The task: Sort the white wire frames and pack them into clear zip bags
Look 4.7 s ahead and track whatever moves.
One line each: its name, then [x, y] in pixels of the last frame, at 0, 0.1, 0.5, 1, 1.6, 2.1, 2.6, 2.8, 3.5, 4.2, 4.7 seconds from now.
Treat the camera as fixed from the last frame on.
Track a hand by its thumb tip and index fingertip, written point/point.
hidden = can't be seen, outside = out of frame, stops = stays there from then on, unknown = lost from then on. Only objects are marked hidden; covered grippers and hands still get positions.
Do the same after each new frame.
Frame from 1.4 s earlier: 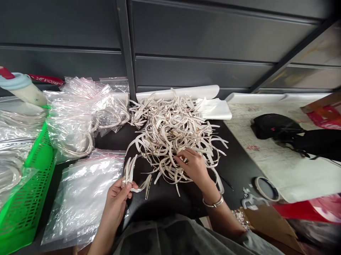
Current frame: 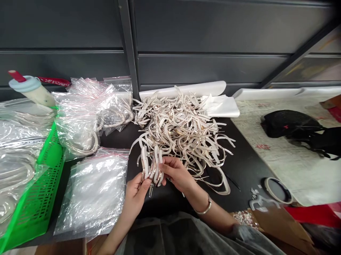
bunch of white wire frames: [151, 169] [152, 166] [149, 167] [149, 167] [147, 168] [150, 168] [152, 168] [153, 165] [154, 166] [165, 165] [162, 164]
clear zip bag: [95, 191] [95, 191] [95, 191] [95, 191] [95, 191] [95, 191] [95, 191] [95, 191] [95, 191] [104, 187] [108, 182]
left hand: [149, 178]/[154, 178] [146, 177]/[151, 176] [149, 178]/[153, 179] [149, 179]/[157, 182] [151, 178]/[154, 184] [151, 178]/[155, 175] [155, 182]/[157, 179] [155, 183]/[158, 185] [158, 186]/[159, 188] [99, 183]/[89, 182] [103, 185]/[105, 188]
right hand: [159, 164]/[159, 170] [163, 160]/[163, 168] [156, 164]/[156, 171] [155, 165]/[156, 170] [152, 168]/[152, 175] [158, 162]/[155, 158] [155, 169]/[152, 167] [152, 175]/[145, 174] [153, 177]/[141, 169] [155, 176]/[146, 162] [150, 175]/[144, 164]

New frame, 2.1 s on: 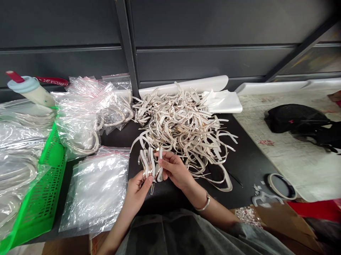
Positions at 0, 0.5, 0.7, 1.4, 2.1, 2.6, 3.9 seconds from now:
bunch of white wire frames: [151, 166] [152, 166] [154, 163] [155, 165] [166, 163] [162, 162] [160, 166]
clear zip bag: [98, 189] [98, 189] [98, 189] [98, 189] [102, 186] [103, 184] [126, 189]
left hand: [152, 176]/[155, 173] [156, 180]/[158, 177] [156, 181]/[159, 183] [159, 184]/[160, 186] [101, 181]/[91, 181] [104, 184]/[107, 186] [138, 177]/[140, 188]
right hand: [158, 160]/[155, 156] [155, 167]/[153, 165] [152, 173]/[145, 172] [153, 175]/[142, 167] [156, 174]/[146, 160] [150, 173]/[145, 163] [142, 185]/[144, 185]

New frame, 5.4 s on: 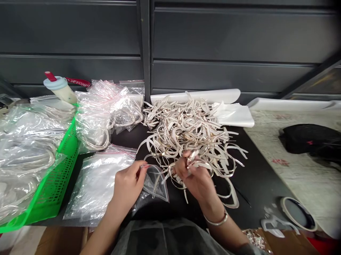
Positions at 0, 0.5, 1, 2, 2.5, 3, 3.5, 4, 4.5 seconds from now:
bunch of white wire frames: [193, 161] [175, 175] [152, 170] [117, 177] [114, 187] [112, 187] [116, 187] [119, 189] [120, 190]
clear zip bag: [148, 186] [141, 181] [140, 178] [110, 188] [110, 194] [108, 194] [113, 194] [118, 196] [118, 200]
left hand: [145, 166]/[146, 165] [155, 169]/[158, 167] [161, 175]/[165, 174] [107, 184]/[111, 184] [102, 202]/[106, 210] [101, 189]/[100, 200] [115, 192]/[116, 196] [112, 209]/[121, 210] [114, 233]/[127, 220]
right hand: [190, 166]/[183, 159] [156, 180]/[149, 177] [158, 182]/[158, 187] [138, 186]/[133, 168] [134, 186]/[133, 191] [134, 190]/[132, 186] [127, 188]/[125, 185] [129, 193]/[133, 194] [131, 205]/[134, 206]

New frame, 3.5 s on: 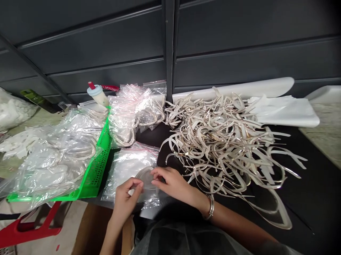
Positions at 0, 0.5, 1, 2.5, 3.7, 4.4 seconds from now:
bunch of white wire frames: [146, 178] [148, 181] [148, 182] [145, 111] [151, 107] [155, 111]
clear zip bag: [143, 184] [147, 186] [146, 191] [141, 108] [147, 103] [151, 107]
left hand: [143, 184]/[143, 187] [140, 198]/[147, 201] [141, 220]/[152, 212] [137, 105]/[136, 103] [149, 124]/[153, 116] [143, 154]/[146, 148]
right hand: [153, 182]/[151, 179] [154, 187]/[157, 189] [157, 198]/[159, 200] [190, 183]/[185, 183] [190, 182]/[185, 185] [206, 143]/[204, 142]

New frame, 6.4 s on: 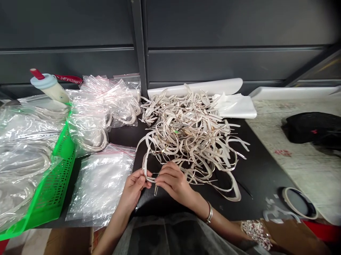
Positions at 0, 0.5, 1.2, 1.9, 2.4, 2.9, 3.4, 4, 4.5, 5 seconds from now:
bunch of white wire frames: [148, 175] [139, 175] [135, 178] [136, 175] [147, 182] [139, 176] [140, 172] [141, 170] [147, 171] [153, 173]
left hand: [147, 175]/[150, 175] [140, 174]/[141, 178] [135, 177]/[137, 180] [134, 171]/[139, 176] [146, 180]/[152, 187] [133, 171]/[136, 174] [135, 169]/[138, 167] [137, 169]/[143, 165] [145, 170]/[151, 167] [154, 177]/[157, 179]
right hand: [157, 182]/[155, 183] [171, 168]/[165, 165] [157, 141]/[159, 145] [185, 139]/[185, 147] [161, 155]/[166, 162] [182, 146]/[178, 148] [190, 152]/[186, 152] [179, 150]/[178, 151] [176, 171]/[173, 174] [158, 165]/[161, 165]

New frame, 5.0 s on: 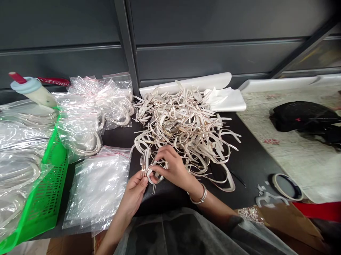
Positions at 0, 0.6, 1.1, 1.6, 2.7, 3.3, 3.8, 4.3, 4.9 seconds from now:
bunch of white wire frames: [149, 173] [150, 172] [142, 173] [132, 166] [143, 169] [142, 165] [139, 166] [143, 166] [142, 169]
left hand: [149, 176]/[153, 178] [149, 176]/[155, 178] [140, 171]/[141, 168] [130, 163]/[132, 163] [142, 168]/[146, 164] [143, 168]/[147, 163] [142, 170]/[142, 168] [141, 165]/[139, 159] [143, 168]/[143, 163]
right hand: [153, 164]/[156, 163] [149, 167]/[155, 173] [152, 179]/[155, 177] [184, 149]/[178, 147] [185, 151]/[183, 154] [157, 168]/[155, 169] [155, 168]/[157, 175] [188, 148]/[185, 150] [206, 131]/[203, 132]

